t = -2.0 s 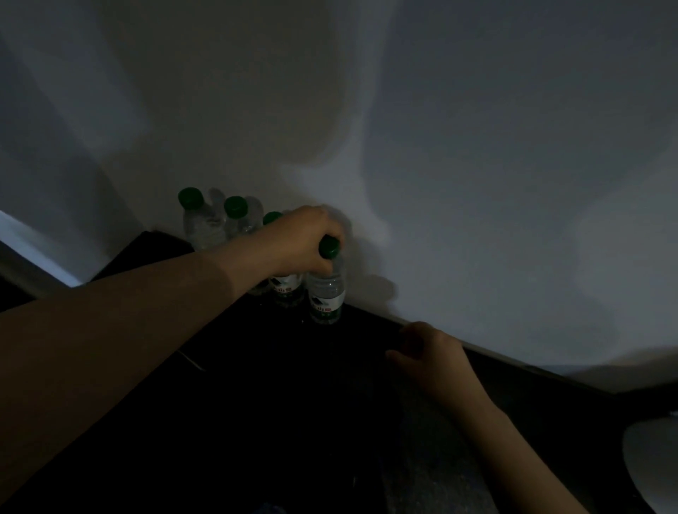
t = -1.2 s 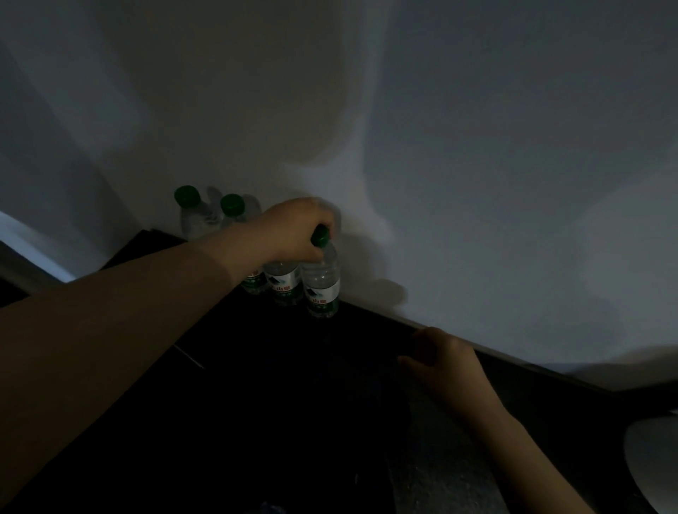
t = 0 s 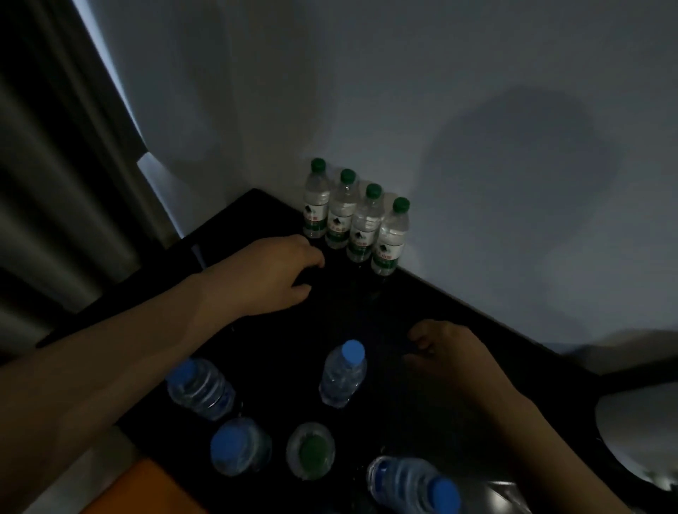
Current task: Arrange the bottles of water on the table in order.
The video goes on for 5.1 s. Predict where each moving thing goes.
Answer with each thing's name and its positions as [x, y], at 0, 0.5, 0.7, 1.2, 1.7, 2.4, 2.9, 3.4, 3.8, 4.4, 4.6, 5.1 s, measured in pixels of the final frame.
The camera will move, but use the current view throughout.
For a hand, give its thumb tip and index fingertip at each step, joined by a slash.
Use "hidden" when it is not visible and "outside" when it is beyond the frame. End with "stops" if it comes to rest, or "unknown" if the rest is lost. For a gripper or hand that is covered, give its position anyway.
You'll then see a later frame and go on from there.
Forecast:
green-capped water bottle: [311, 450] [311, 450] [311, 450] [305, 453] [307, 454] [386, 410] [424, 338] [433, 278] [426, 261] [425, 252] stops
blue-capped water bottle: [240, 446] [240, 446] [240, 446] [242, 452] [246, 449] [261, 367] [316, 305] [349, 280] [354, 279] stops
left hand: [315, 286]/[328, 261] [248, 393]/[265, 356] [230, 432]/[246, 387] [224, 462]/[234, 425] [236, 462]/[244, 432] [263, 365]/[270, 337] [330, 289]/[333, 271] [366, 259]/[366, 249] [370, 256]/[372, 245] stops
right hand: [404, 352]/[406, 330] [354, 425]/[357, 398] [333, 450]/[336, 429] [305, 474]/[307, 437] [308, 472]/[317, 463] [398, 398]/[406, 387] [441, 320]/[443, 307] [448, 257]/[451, 249] [441, 242]/[441, 234] [438, 231]/[438, 225] stops

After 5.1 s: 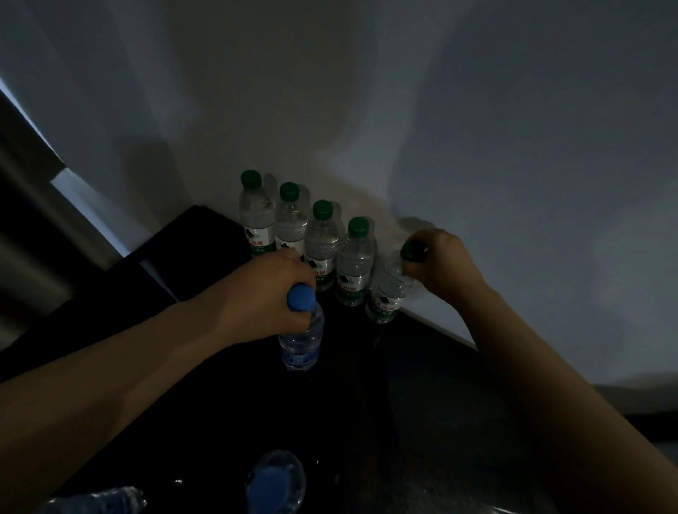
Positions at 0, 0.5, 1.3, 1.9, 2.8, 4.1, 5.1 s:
blue-capped water bottle: [301, 331] [321, 337] [442, 314] [439, 305] [434, 302] stops
left hand: [309, 314]/[315, 297] [334, 322]/[338, 308] [466, 303]/[473, 289] [466, 290]/[467, 279] [457, 284]/[457, 275] [468, 276]/[455, 265] [293, 425]/[303, 368]
right hand: [407, 260]/[409, 250] [438, 315]/[443, 301] [487, 378]/[489, 364] [488, 376]/[492, 364] [482, 376]/[483, 366] [479, 379]/[480, 369] [386, 483]/[388, 451]

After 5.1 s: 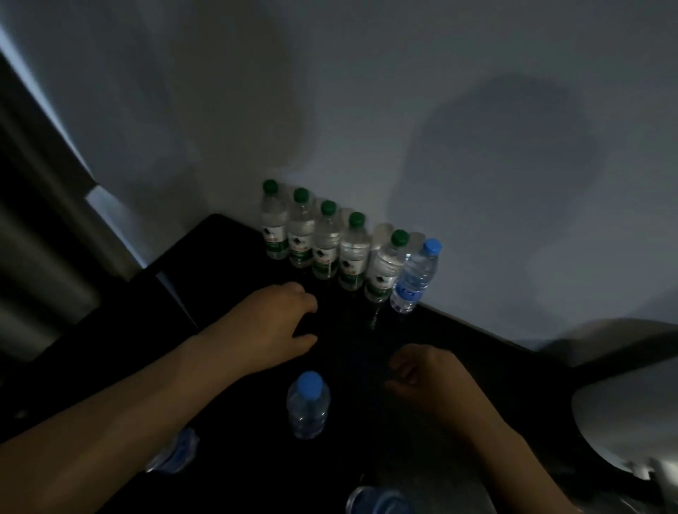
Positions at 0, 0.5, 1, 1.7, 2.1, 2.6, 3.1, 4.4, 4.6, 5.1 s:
blue-capped water bottle: [308, 405] [308, 405] [304, 407] [298, 422] [332, 416] [411, 355] [453, 308] [455, 282] [457, 280] [478, 291]
blue-capped water bottle: [175, 451] [175, 451] [166, 428] [172, 426] [205, 417] [296, 360] [346, 326] [359, 326] [360, 327] [388, 328]
left hand: [321, 337]/[324, 306] [184, 445]/[192, 396] [93, 485]/[100, 424] [128, 447]/[117, 429] [182, 417]/[155, 407] [308, 338]/[283, 328] [374, 292]/[350, 284] [394, 293]/[374, 285] [394, 295]/[375, 287] [429, 301]/[413, 289]
right hand: [385, 381]/[385, 363] [305, 425]/[308, 386] [292, 408]/[300, 369] [297, 413]/[302, 396] [338, 391]/[346, 379] [423, 324]/[433, 315] [463, 283]/[471, 276] [457, 264]/[462, 258] [457, 264]/[464, 254] [477, 347]/[486, 335]

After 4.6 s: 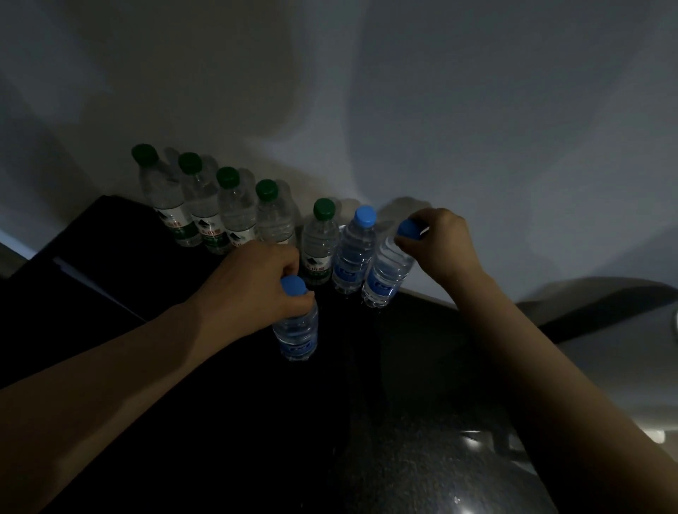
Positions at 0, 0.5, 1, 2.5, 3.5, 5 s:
blue-capped water bottle: [296, 321] [332, 317] [417, 304] [427, 286] [426, 285] [427, 280]
left hand: [313, 292]/[287, 285] [360, 295]/[338, 281] [449, 282]/[439, 269] [463, 260]/[457, 246] [464, 258]/[452, 242] outside
right hand: [399, 236]/[408, 221] [429, 333]/[439, 316] [448, 380]/[458, 359] [445, 369]/[453, 354] [446, 371]/[455, 353] outside

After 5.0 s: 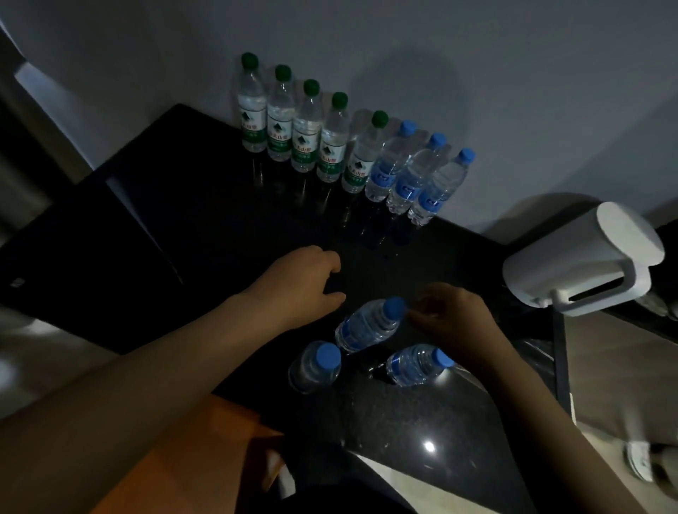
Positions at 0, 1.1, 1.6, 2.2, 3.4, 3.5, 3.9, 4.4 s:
blue-capped water bottle: [370, 324] [373, 326] [388, 312] [459, 248] [480, 198] stops
blue-capped water bottle: [315, 367] [326, 364] [317, 352] [381, 287] [428, 234] stops
left hand: [348, 293]/[342, 265] [350, 372]/[334, 345] [329, 348]/[328, 326] [388, 281]/[392, 265] [432, 231]/[437, 218] stops
right hand: [405, 311]/[409, 296] [380, 320]/[382, 293] [400, 288]/[411, 280] [472, 220]/[484, 217] [490, 174]/[497, 172] [489, 175]/[496, 174] stops

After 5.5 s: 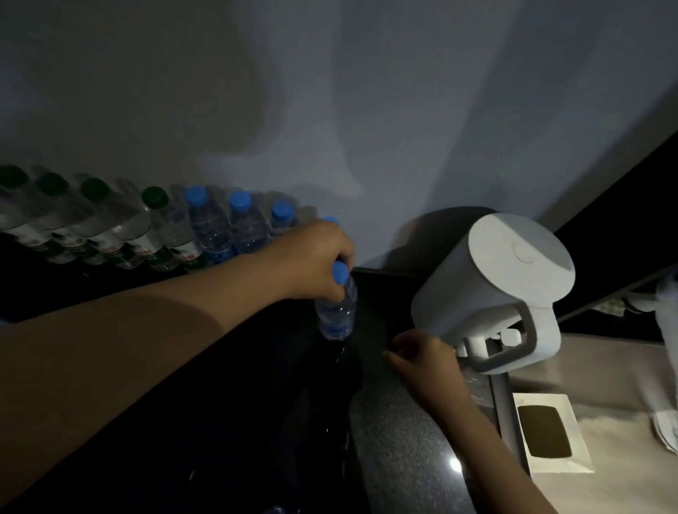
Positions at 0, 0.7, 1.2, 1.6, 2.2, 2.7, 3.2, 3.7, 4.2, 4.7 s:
blue-capped water bottle: [337, 303] [364, 264] stops
left hand: [340, 291]/[347, 278] [375, 242]/[378, 229] [378, 245]/[391, 237] [379, 246]/[391, 239] [374, 240]/[385, 232] [374, 243]/[385, 234] [375, 240]/[388, 232] [357, 240]/[368, 217] [254, 383]/[267, 337] outside
right hand: [386, 352]/[392, 340] [391, 346]/[396, 336] [393, 356]/[398, 348] [391, 355]/[395, 344] [389, 353]/[393, 343] [389, 358]/[392, 348] [386, 360]/[390, 349] [383, 362]/[388, 351] [328, 432]/[338, 412] outside

